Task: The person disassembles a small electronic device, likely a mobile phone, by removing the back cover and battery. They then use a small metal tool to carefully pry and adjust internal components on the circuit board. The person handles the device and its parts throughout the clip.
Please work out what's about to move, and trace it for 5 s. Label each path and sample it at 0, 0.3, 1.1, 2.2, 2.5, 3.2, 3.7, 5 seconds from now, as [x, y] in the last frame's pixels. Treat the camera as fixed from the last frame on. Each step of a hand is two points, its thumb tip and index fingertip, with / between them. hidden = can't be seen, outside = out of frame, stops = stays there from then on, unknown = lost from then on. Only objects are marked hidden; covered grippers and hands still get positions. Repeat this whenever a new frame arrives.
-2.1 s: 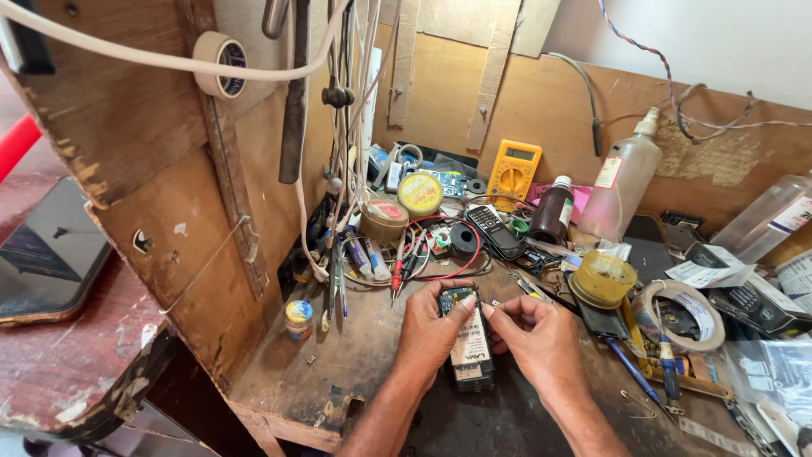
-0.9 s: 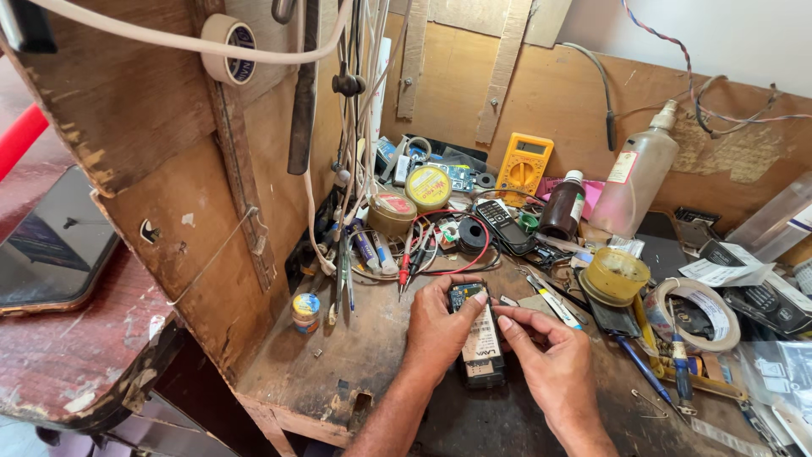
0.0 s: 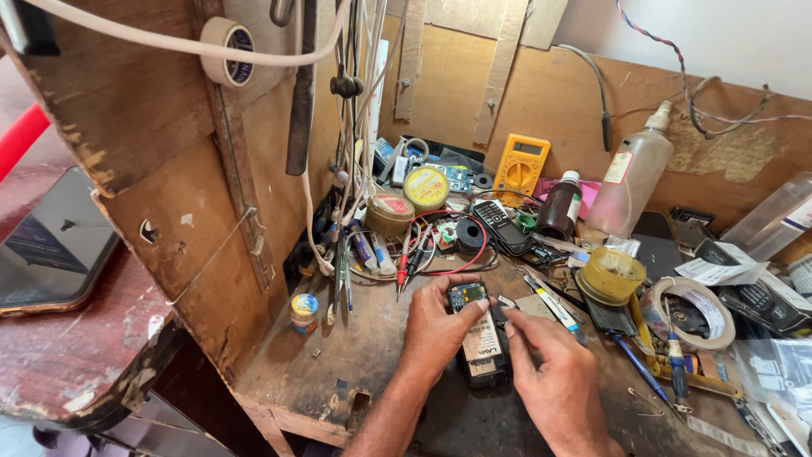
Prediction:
black Lava phone with open back: [477, 334] [477, 334] [474, 334] [474, 332] [473, 333] [474, 332] [476, 331] [450, 336]
left hand: [484, 302]/[480, 280] [482, 301]/[477, 280] [486, 302]/[475, 282] [485, 305]/[478, 281] [483, 305]/[476, 281] [482, 308]/[477, 279] [480, 304]/[475, 277] [454, 308]/[453, 287]
right hand: [511, 330]/[510, 310] [509, 329]/[510, 314] [490, 313]/[498, 314] [497, 324]/[501, 312] [494, 325]/[499, 314] [495, 326]/[499, 313] [512, 318]/[512, 312] [506, 319]/[507, 301]

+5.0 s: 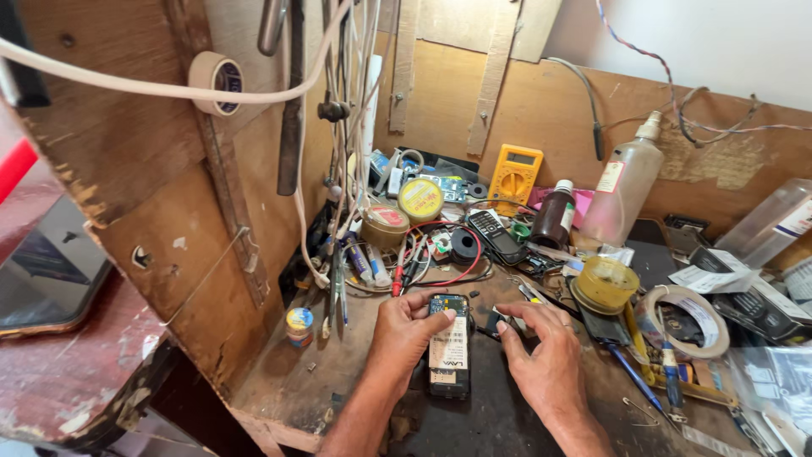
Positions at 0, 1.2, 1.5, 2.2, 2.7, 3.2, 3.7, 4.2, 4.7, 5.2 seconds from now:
small black speaker module: [496, 324] [496, 306] [483, 298] [459, 310] [456, 309] [455, 310] [455, 311] [462, 311] [454, 310] [455, 309]
left hand: [451, 317]/[450, 296] [459, 330]/[461, 307] [460, 329]/[463, 306] [459, 323]/[464, 300] [458, 329]/[466, 300] [458, 329]/[464, 306] [457, 329]/[462, 303] [458, 330]/[465, 300] [456, 330]/[462, 300] [449, 309]/[460, 307]
right hand: [503, 328]/[504, 310] [490, 316]/[490, 292] [490, 300]/[492, 295] [458, 314]/[463, 296] [472, 323]/[459, 297] [468, 318]/[477, 299] [467, 320]/[477, 303] [485, 308]/[483, 296] [467, 317]/[471, 297] [466, 318]/[472, 300]

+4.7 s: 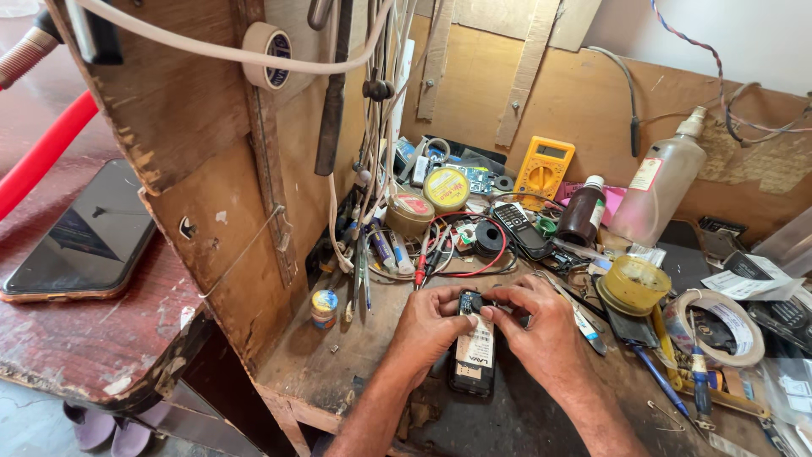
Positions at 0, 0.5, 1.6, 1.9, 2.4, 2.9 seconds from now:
left hand: [474, 322]/[481, 293] [468, 301]/[479, 300] [478, 301]/[474, 297] stops
right hand: [486, 310]/[491, 290] [485, 311]/[492, 294] [507, 306]/[503, 296] [539, 298]/[540, 287] [509, 337]/[528, 298] [514, 335]/[535, 308]

